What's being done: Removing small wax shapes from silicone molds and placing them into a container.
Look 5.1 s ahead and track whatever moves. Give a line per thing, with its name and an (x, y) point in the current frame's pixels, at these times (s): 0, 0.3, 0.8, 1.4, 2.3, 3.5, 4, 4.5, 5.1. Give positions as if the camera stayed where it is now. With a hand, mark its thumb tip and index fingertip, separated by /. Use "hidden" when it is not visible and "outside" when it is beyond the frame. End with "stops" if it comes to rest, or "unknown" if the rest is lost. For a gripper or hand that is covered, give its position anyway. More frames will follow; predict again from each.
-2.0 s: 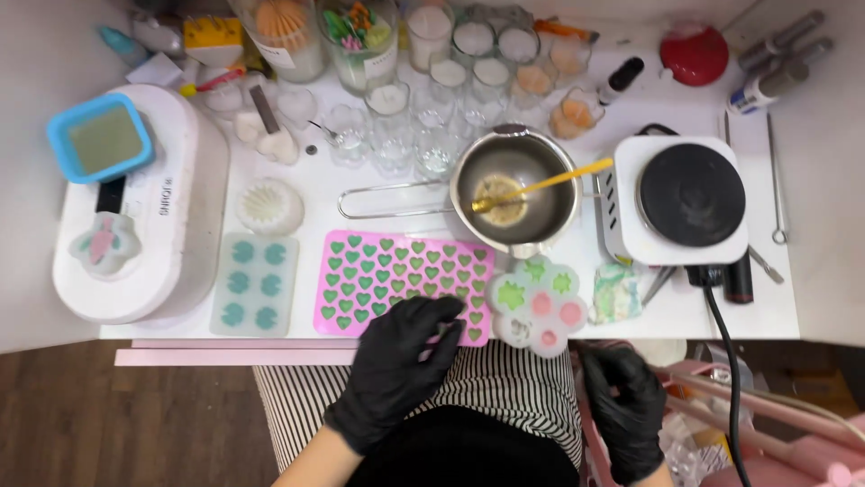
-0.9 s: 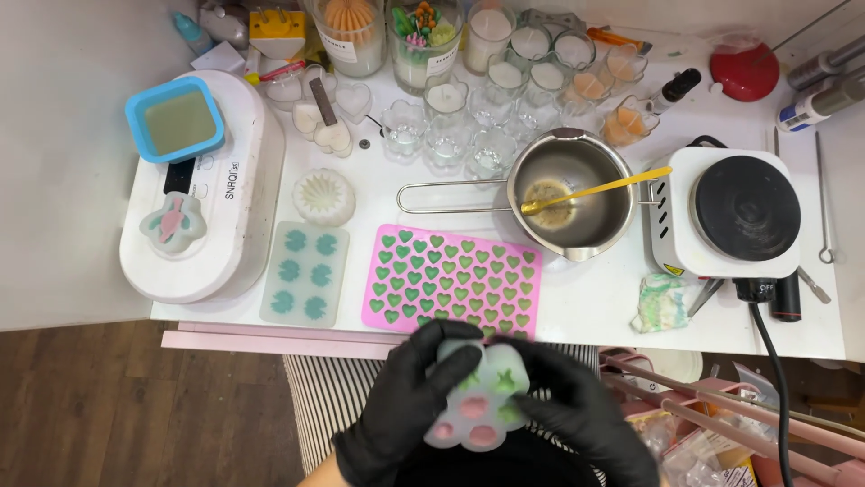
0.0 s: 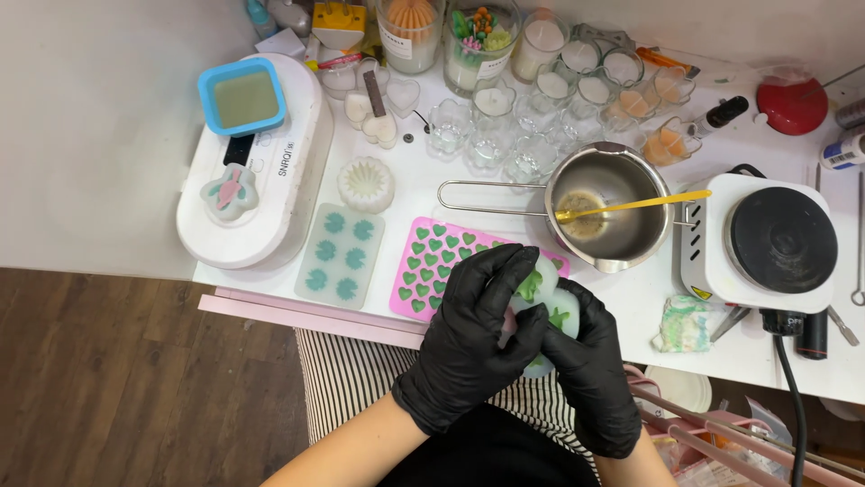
flower-shaped translucent silicone mold: (530, 318) (513, 312) (523, 304) (527, 311) (538, 330) (527, 333) (517, 326) stops
green wax succulent: (530, 284) (507, 271) (526, 262) (540, 280) (545, 308) (550, 310) (530, 284) (519, 287) (516, 294)
green wax succulent: (558, 318) (538, 315) (551, 295) (554, 320) (561, 353) (554, 352) (545, 337) (539, 338) (539, 343)
green wax succulent: (538, 361) (519, 347) (532, 331) (527, 346) (529, 368) (518, 368) (507, 360) (504, 363) (501, 363)
large pink wax rosette: (487, 372) (484, 351) (499, 338) hidden hidden hidden hidden hidden hidden
left hand: (538, 316)/(529, 255) (526, 297)/(517, 245) (533, 279)/(532, 241) (528, 283)/(542, 252) (556, 341)/(550, 271) (552, 341)/(546, 272) (535, 312)/(531, 259) (523, 312)/(524, 260) (533, 317)/(521, 267)
right hand: (538, 324)/(547, 286) (522, 322)/(523, 279) (549, 302)/(536, 277) (572, 291)/(559, 278) (562, 321)/(547, 304) (576, 316)/(548, 288) (558, 302)/(539, 278) (547, 304)/(525, 278) (542, 304)/(524, 282)

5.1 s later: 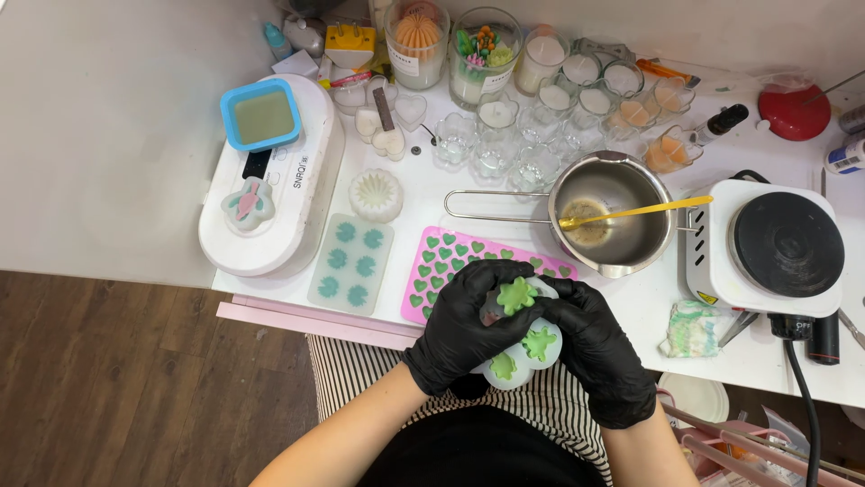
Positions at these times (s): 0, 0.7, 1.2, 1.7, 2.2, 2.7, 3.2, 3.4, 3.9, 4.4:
flower-shaped translucent silicone mold: (512, 333) (511, 326) (513, 323) (511, 322) (516, 318) (495, 293) (476, 279) stops
green wax succulent: (515, 295) (438, 107) (452, 120) (458, 132) (451, 139) (442, 146) stops
green wax succulent: (538, 344) (547, 336) (550, 335) (548, 333) (552, 329) (530, 314) (519, 312) (515, 311) (505, 308) (505, 310)
green wax succulent: (503, 367) (522, 359) (526, 356) (523, 355) (526, 352) (498, 334) hidden hidden hidden hidden
small pink wax succulent: hidden (475, 326) (478, 325) (475, 322) (478, 318) (461, 297) (440, 270) (441, 278) (437, 275) hidden
pink wax succulent: hidden (510, 331) (513, 330) (510, 328) (513, 323) (494, 298) hidden hidden hidden hidden
large pink wax rosette: hidden (489, 355) (493, 352) (490, 351) (493, 348) (465, 320) hidden hidden hidden hidden
left hand: (532, 318)/(520, 270) (427, 112)/(432, 91) (456, 124)/(466, 106) (452, 118)/(458, 116) (463, 143)/(463, 124) (481, 272)/(472, 241) (508, 296)/(519, 267) (501, 311)/(518, 280) (524, 331)/(503, 278) (526, 340)/(509, 279)
right hand: (542, 307)/(524, 286) (544, 306)/(537, 286) (549, 306)/(546, 282) (547, 305)/(543, 281) (551, 298)/(545, 279) (556, 288)/(529, 269) (524, 318)/(514, 301) (532, 306)/(516, 302) (548, 300)/(530, 293) (553, 290)/(528, 287)

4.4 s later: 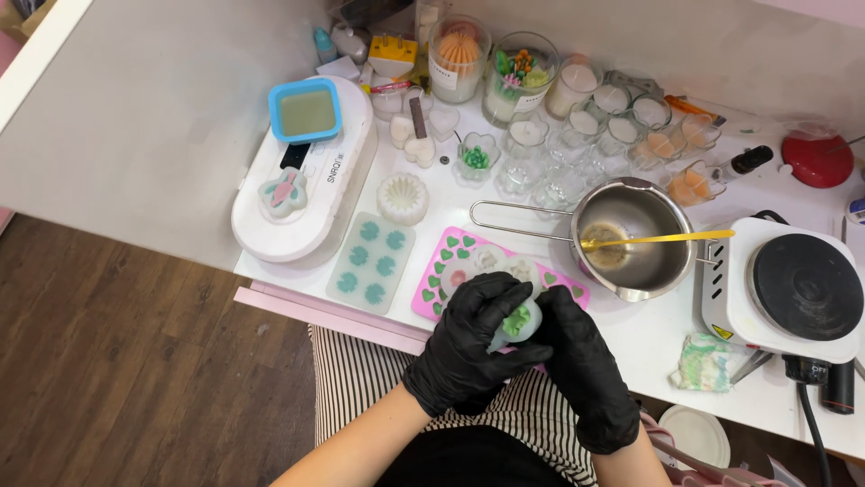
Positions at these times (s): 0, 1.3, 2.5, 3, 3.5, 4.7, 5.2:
flower-shaped translucent silicone mold: (492, 294) (492, 293) (490, 280) (495, 298) (510, 349) (535, 311) (532, 320)
green wax succulent: (515, 321) (472, 267) hidden (473, 141) stops
green wax succulent: hidden (473, 307) (474, 289) (464, 316) (498, 325) (525, 274) (519, 273)
small pink wax succulent: hidden hidden (475, 245) (492, 256) (551, 349) hidden hidden
pink wax succulent: hidden hidden (491, 269) (494, 296) (514, 353) hidden (527, 326)
large pink wax rosette: hidden hidden (458, 264) (461, 277) (533, 318) (563, 303) (561, 308)
left hand: (535, 350)/(526, 286) (486, 274)/(482, 244) (465, 140)/(469, 128) (454, 298)/(449, 277) (512, 299)/(524, 285) (545, 297)/(528, 245) (529, 291)/(529, 255)
right hand: (562, 308)/(538, 303) (535, 319)/(520, 311) (536, 313)/(512, 308) (507, 346)/(501, 321) (576, 345)/(542, 308) (558, 318)/(549, 290) (560, 324)/(549, 298)

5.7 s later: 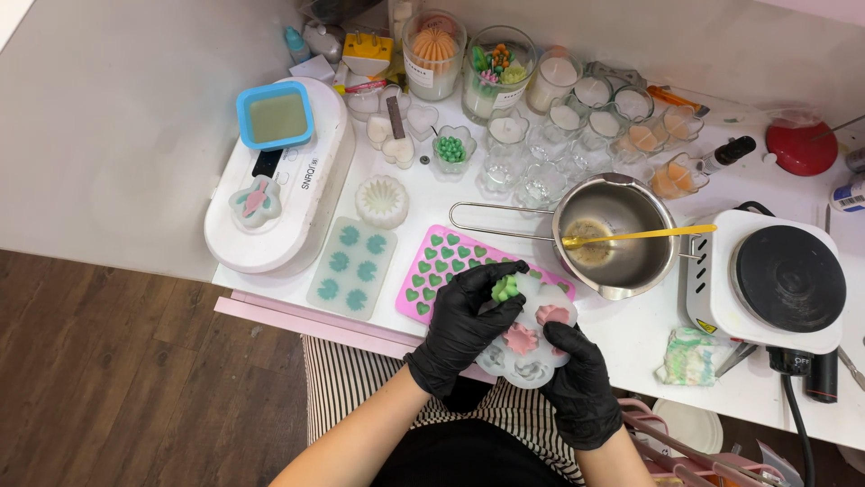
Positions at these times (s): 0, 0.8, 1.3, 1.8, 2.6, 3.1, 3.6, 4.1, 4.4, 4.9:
flower-shaped translucent silicone mold: (524, 331) (514, 323) (511, 326) (512, 324) (485, 302) (485, 320) stops
green wax succulent: (504, 288) (489, 156) (511, 176) (505, 174) (495, 172) stops
small pink wax succulent: hidden hidden hidden hidden (504, 285) (493, 300) stops
large pink wax rosette: (553, 317) (550, 302) (545, 302) (548, 300) hidden hidden hidden (507, 336) stops
left hand: (519, 308)/(518, 266) (488, 160)/(493, 140) (509, 159)/(510, 156) (505, 152)/(513, 149) (518, 306)/(506, 260) (520, 336)/(513, 274) (514, 328)/(514, 270) (509, 323)/(509, 268) (511, 322)/(504, 268) (512, 321)/(501, 273)
right hand: (555, 330)/(537, 304) (550, 316)/(534, 288) (547, 318)/(534, 293) (548, 316)/(534, 291) (530, 318)/(526, 285) (522, 329)/(514, 294) (525, 327)/(519, 292) (513, 332)/(507, 287) (526, 327)/(524, 290) (522, 330)/(517, 289)

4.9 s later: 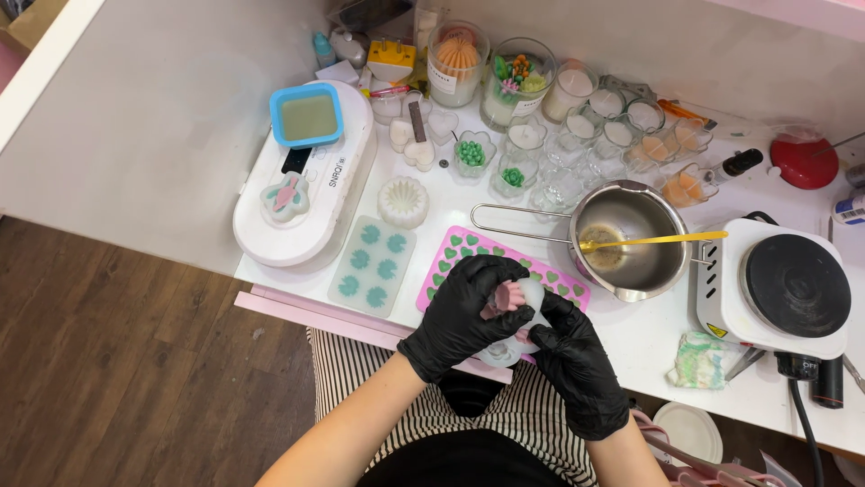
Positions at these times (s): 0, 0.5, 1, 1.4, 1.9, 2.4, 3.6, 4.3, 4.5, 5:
flower-shaped translucent silicone mold: (506, 321) (507, 315) (491, 309) (481, 314) (479, 309) (483, 298) (501, 280) (504, 280) (500, 276) (497, 282)
small pink wax succulent: (508, 295) (509, 293) (557, 178) (556, 186) (554, 192) (554, 192) (554, 192) (554, 192) (554, 192) hidden
pink wax succulent: hidden hidden (484, 315) (475, 323) (473, 317) hidden (489, 278) (479, 270) (461, 262) (506, 226)
large pink wax rosette: (523, 334) (522, 329) (521, 325) (517, 322) (512, 320) (515, 307) hidden hidden hidden hidden
left hand: (527, 319)/(518, 272) (522, 313)/(512, 269) (547, 179)/(563, 156) (567, 186)/(568, 179) (578, 163)/(582, 155) (515, 327)/(516, 288) (502, 301)/(479, 252) (496, 288)/(485, 250) (480, 272)/(474, 239) (567, 184)/(578, 167)
right hand: (534, 331)/(529, 292) (533, 327)/(527, 292) (532, 321)/(520, 287) (523, 328)/(517, 295) (521, 316)/(516, 289) (521, 333)/(521, 287) (527, 299)/(519, 269) (525, 298)/(521, 265) (525, 294)/(522, 262) (529, 299)/(525, 272)

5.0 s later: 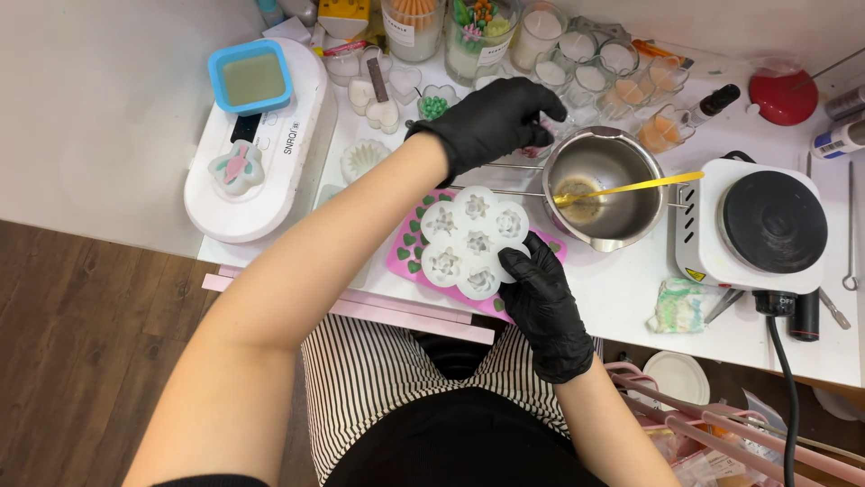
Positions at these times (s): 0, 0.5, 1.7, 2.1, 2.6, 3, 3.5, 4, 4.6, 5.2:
flower-shaped translucent silicone mold: (474, 242) (472, 233) (460, 234) (459, 235) (478, 232) (470, 238) (465, 236) (468, 244) (457, 247) (475, 249)
pink wax succulent: (477, 180) (523, 137) (523, 137) (523, 137) (523, 137) (523, 137) (523, 137) (523, 137) hidden hidden
large pink wax rosette: hidden hidden (486, 258) (490, 265) (510, 264) (497, 264) (476, 256) (392, 202) (532, 134) (534, 143)
left hand: (541, 131)/(552, 112) (527, 115)/(537, 107) (489, 282)/(472, 228) (505, 283)/(490, 231) (513, 285)/(506, 238) (509, 278)/(490, 243) (490, 272)/(467, 233) (367, 194)/(413, 196) (529, 137)/(537, 115) (505, 216)/(503, 197)
right hand: (508, 256)/(504, 229) (507, 255)/(502, 223) (515, 267)/(503, 237) (514, 272)/(505, 255) (519, 271)/(516, 227) (505, 277)/(508, 230) (507, 275)/(503, 230) (507, 268)/(498, 237) (506, 270)/(502, 239) (522, 261)/(512, 233)

